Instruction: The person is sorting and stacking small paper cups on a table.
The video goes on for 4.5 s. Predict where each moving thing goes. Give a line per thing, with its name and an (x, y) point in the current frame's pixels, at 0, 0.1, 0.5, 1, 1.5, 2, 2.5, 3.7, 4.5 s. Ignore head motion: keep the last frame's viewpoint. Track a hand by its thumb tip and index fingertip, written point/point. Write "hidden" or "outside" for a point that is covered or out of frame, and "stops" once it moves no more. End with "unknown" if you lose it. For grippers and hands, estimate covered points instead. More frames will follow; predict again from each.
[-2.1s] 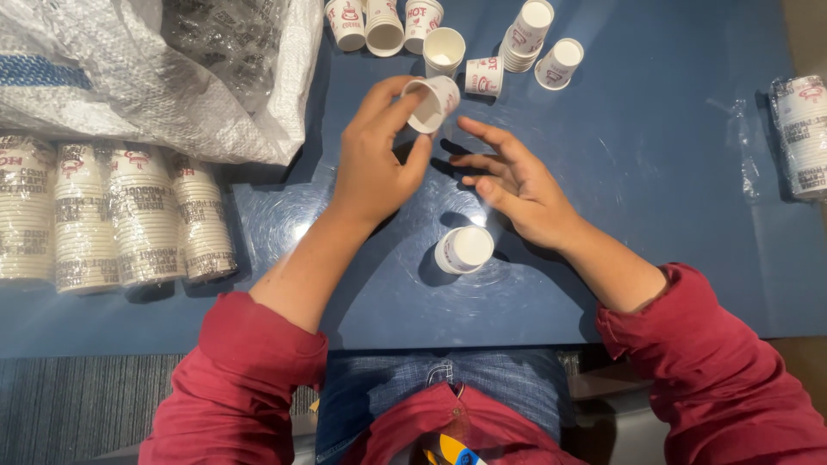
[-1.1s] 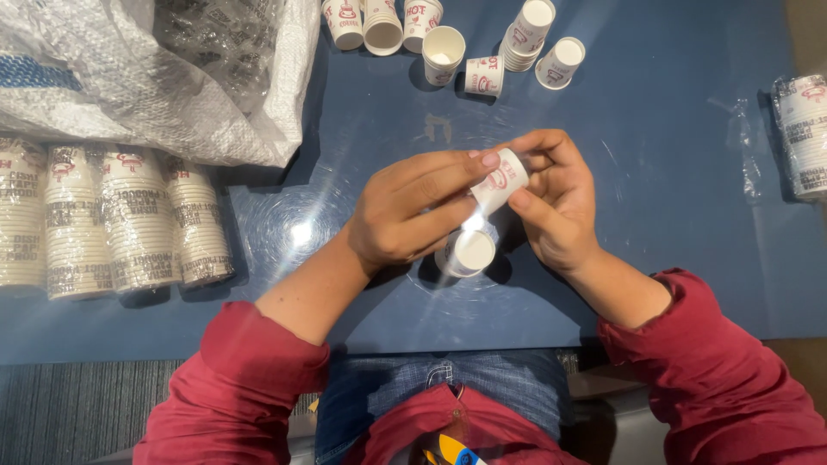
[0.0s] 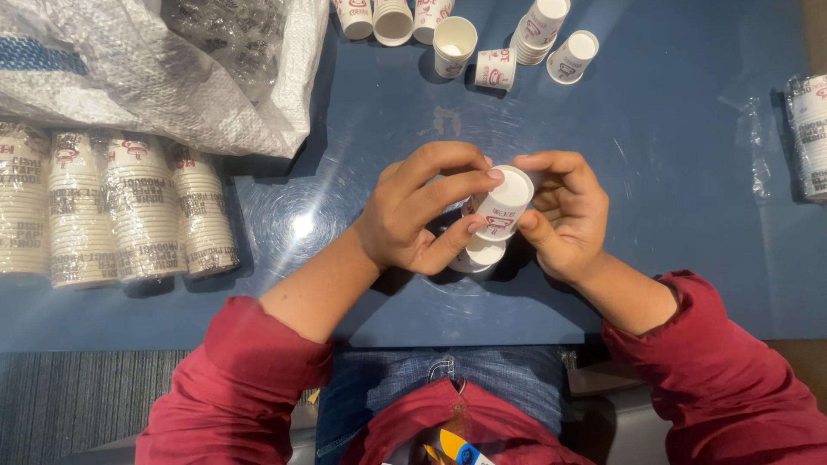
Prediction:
white paper cup with red print: (500, 201) (502, 209) (500, 245) (492, 244) (488, 245) (485, 249) (478, 240) stops
white paper cup with red print: (495, 70) (495, 70) (495, 70) (495, 70) (495, 70) (495, 70) (495, 70) (486, 138) (490, 143)
left hand: (485, 219)/(492, 177) (488, 225)/(492, 188) (491, 253)/(492, 227) (480, 238)/(480, 229) (474, 237)/(475, 231) (469, 247)/(459, 240) (456, 143)/(455, 131) (475, 144)/(465, 122) (488, 167)/(461, 118)
right hand: (522, 221)/(529, 164) (516, 234)/(525, 169) (500, 268)/(507, 219) (491, 266)/(498, 223) (490, 268)/(498, 231) (493, 268)/(496, 239) (523, 149)/(518, 130) (511, 175)/(502, 161) (507, 173)/(517, 130)

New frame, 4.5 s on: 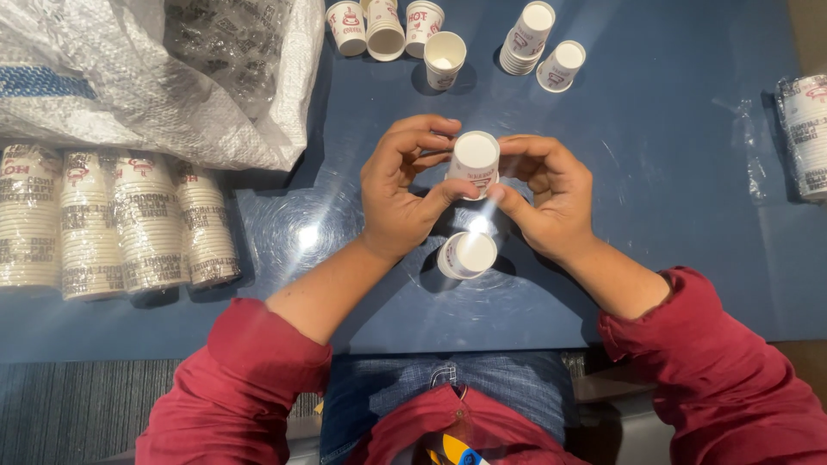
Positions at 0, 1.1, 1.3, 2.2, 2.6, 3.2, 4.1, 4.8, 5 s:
white paper cup with red print: (473, 164) (493, 190) (485, 190) (474, 242) (472, 246) (468, 250) (463, 255) (474, 254) (474, 254)
white paper cup with red print: (561, 66) (561, 66) (561, 66) (561, 66) (561, 66) (561, 66) (561, 66) (555, 71) (551, 80)
left hand: (473, 186)/(446, 141) (472, 195)/(472, 168) (471, 199)/(466, 170) (471, 250)/(467, 225) (469, 252)/(461, 239) (460, 251)/(458, 241) (454, 257)/(443, 247) (424, 126)/(432, 132) (430, 129)/(432, 129)
right hand: (494, 190)/(502, 150) (515, 209)/(512, 156) (511, 209)/(510, 158) (488, 277)/(507, 211) (477, 277)/(487, 240) (479, 278)/(483, 244) (496, 296)/(483, 249) (519, 120)/(536, 74) (528, 120)/(541, 92)

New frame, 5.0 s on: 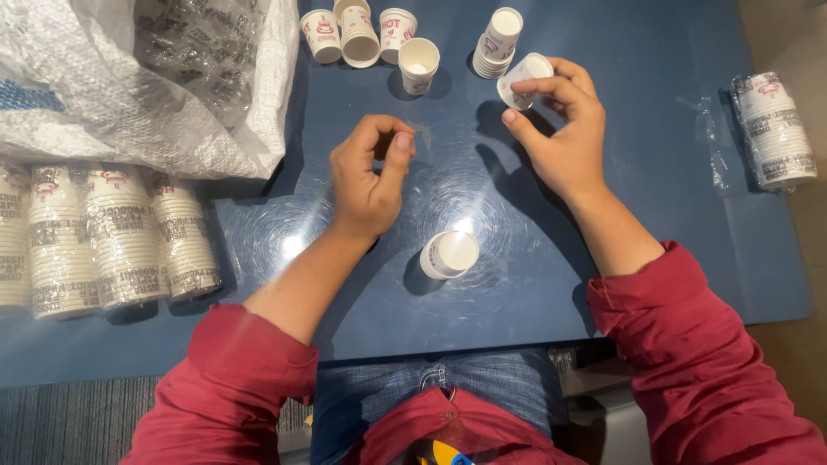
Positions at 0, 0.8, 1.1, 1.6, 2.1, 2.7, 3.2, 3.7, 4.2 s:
white paper cup with red print: (525, 81) (473, 178) (471, 189) (489, 184) (476, 222) (467, 254) (462, 260) stops
left hand: (407, 132)/(410, 133) (453, 189)/(447, 170) (453, 208)/(446, 191) (470, 241)/(478, 227) (461, 239)/(463, 209) (457, 264)/(458, 241) (450, 257)/(453, 245) (441, 257)/(441, 251) (444, 261)/(436, 252)
right hand: (505, 121)/(517, 93) (486, 202)/(514, 139) (492, 210)/(516, 185) (504, 215)/(503, 165) (492, 245)/(495, 189) (470, 272)/(479, 233) (464, 276)/(477, 247) (461, 278)/(475, 246) (465, 285)/(458, 211)

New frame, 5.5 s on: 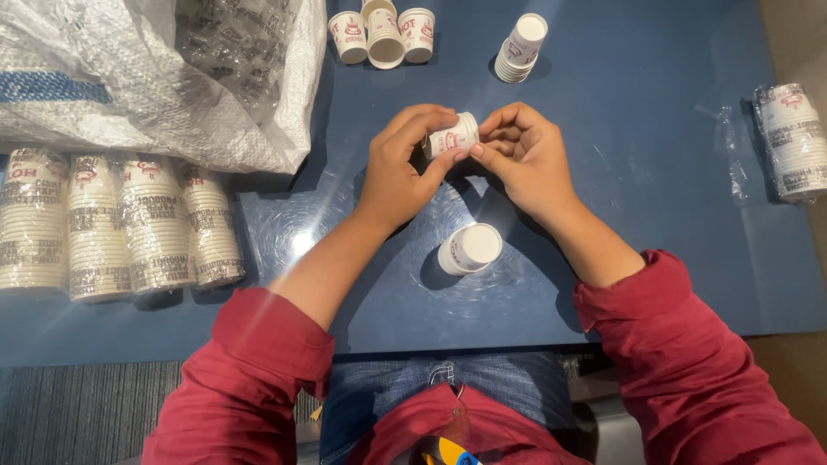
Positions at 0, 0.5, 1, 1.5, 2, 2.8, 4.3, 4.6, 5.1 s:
white paper cup with red print: (450, 137) (424, 117) (453, 132) (468, 151) (464, 148) (469, 151) (472, 251) (470, 252) (468, 258)
left hand: (459, 151)/(451, 122) (435, 131)/(404, 102) (452, 146)/(440, 112) (457, 159)/(445, 128) (451, 157)/(443, 131) (463, 178)/(449, 142) (465, 256)/(461, 241) (461, 258)/(455, 244) (458, 264)/(448, 255)
right hand: (475, 145)/(482, 131) (493, 125)/(499, 114) (466, 157)/(486, 111) (493, 154)/(493, 135) (475, 165)/(482, 133) (488, 172)/(493, 133) (486, 254)/(488, 235) (483, 254)/(485, 239) (485, 269)/(484, 248)

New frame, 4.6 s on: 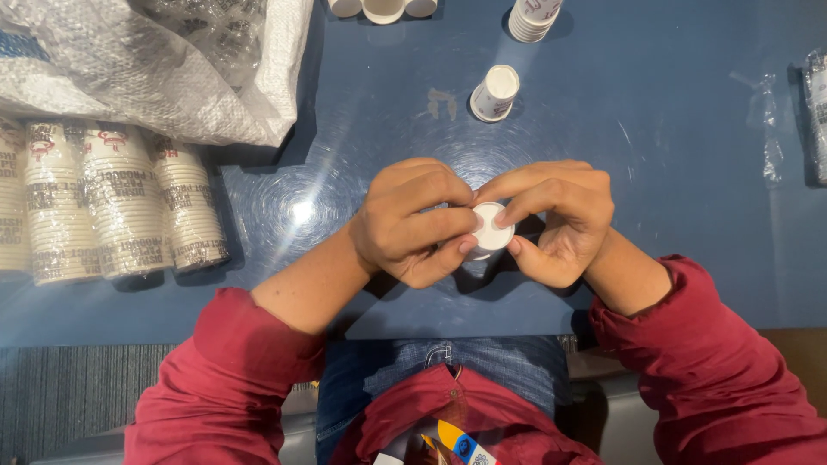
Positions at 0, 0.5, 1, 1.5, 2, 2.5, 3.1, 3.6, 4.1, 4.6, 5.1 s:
white paper cup with red print: (495, 93) (495, 93) (495, 93) (486, 101) (493, 97) (502, 90) (538, 74) (530, 107) (531, 120) (518, 121) (510, 127)
white paper cup with red print: hidden hidden hidden hidden hidden (466, 100) (419, 56) (400, 45) stops
left hand: (480, 237)/(474, 220) (476, 243)/(465, 232) (447, 107)/(439, 69) (481, 129)/(472, 79) (490, 130)/(462, 88) (462, 105)/(451, 94) (393, 66)/(387, 60) (385, 68)/(374, 57) (492, 147)/(484, 110) (480, 135)/(483, 117) (505, 160)/(497, 106)
right hand: (504, 232)/(508, 216) (505, 249)/(505, 225) (494, 123)/(527, 57) (483, 124)/(500, 80) (492, 115)/(510, 72) (496, 110)/(519, 59) (536, 90)/(562, 41) (517, 134)/(571, 100) (548, 137)/(562, 96) (548, 125)/(544, 99) (535, 138)/(553, 126)

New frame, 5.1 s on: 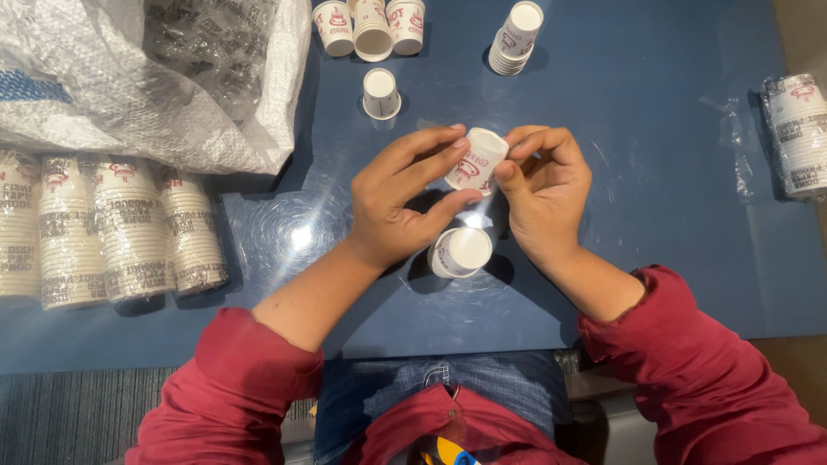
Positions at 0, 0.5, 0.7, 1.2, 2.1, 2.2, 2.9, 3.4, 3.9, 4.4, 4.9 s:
white paper cup with red print: (476, 160) (475, 165) (476, 180) (477, 249) (464, 251) (462, 252) (456, 255) (456, 255) (456, 255) hidden hidden
white paper cup with red print: (380, 93) (380, 93) (380, 93) (380, 93) (380, 93) (380, 93) (380, 93) (416, 116) (457, 152) (469, 228) (465, 249)
left hand: (475, 189)/(463, 143) (449, 182)/(452, 145) (456, 200)/(452, 152) (447, 254)/(465, 232) (447, 257)/(449, 236) (449, 257)/(448, 239) (399, 124)/(367, 75) (422, 133)/(416, 94) (449, 157)/(448, 114) (468, 257)/(458, 212) (462, 264)/(462, 243)
right hand: (503, 168)/(519, 157) (498, 188)/(514, 152) (499, 203)/(517, 168) (483, 266)/(501, 229) (469, 266)/(485, 238) (469, 269)/(485, 240) (496, 227)/(474, 163) (461, 171)/(443, 131) (479, 180)/(481, 124) (497, 249)/(512, 202) (472, 266)/(484, 233)

